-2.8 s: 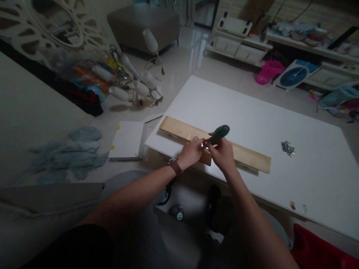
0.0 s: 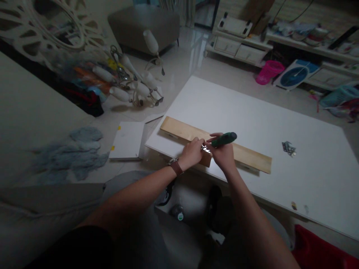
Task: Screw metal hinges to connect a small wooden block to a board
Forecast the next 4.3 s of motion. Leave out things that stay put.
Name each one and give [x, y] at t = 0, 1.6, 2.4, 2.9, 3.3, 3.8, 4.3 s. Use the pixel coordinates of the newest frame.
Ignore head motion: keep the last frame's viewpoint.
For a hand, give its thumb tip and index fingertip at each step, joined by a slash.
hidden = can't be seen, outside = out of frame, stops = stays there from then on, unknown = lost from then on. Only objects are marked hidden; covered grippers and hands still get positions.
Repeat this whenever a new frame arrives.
green-handled screwdriver: [220, 140] [219, 137] [219, 139] [217, 136] stops

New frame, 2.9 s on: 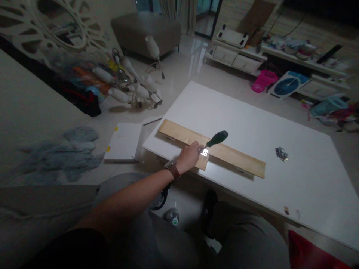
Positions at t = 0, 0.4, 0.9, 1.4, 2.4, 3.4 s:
left hand: [202, 150]/[204, 151] [202, 150]/[204, 151] [200, 149]/[201, 151] [196, 154]/[199, 152] stops

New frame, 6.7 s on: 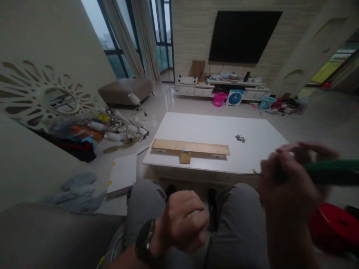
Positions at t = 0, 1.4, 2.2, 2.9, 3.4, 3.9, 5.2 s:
green-handled screwdriver: [320, 172] [196, 135] [197, 133] [192, 135] [190, 135] [188, 136] [184, 138]
left hand: [204, 220]/[212, 225] [184, 152]/[178, 149] [183, 154]/[180, 151] [185, 153]/[182, 150] [185, 153]/[182, 149] unknown
right hand: [272, 149]/[288, 142] [200, 130]/[201, 134] [197, 129]/[200, 131] [190, 133]/[193, 131] [188, 134]/[191, 132] [185, 137]/[187, 132] unknown

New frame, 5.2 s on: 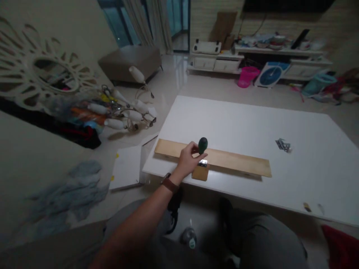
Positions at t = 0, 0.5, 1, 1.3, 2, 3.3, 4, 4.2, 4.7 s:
left hand: [207, 153]/[201, 151] [203, 149]/[202, 142] [208, 154]/[205, 148] [204, 156]/[207, 149] [206, 152]/[206, 147] [204, 153]/[205, 142] stops

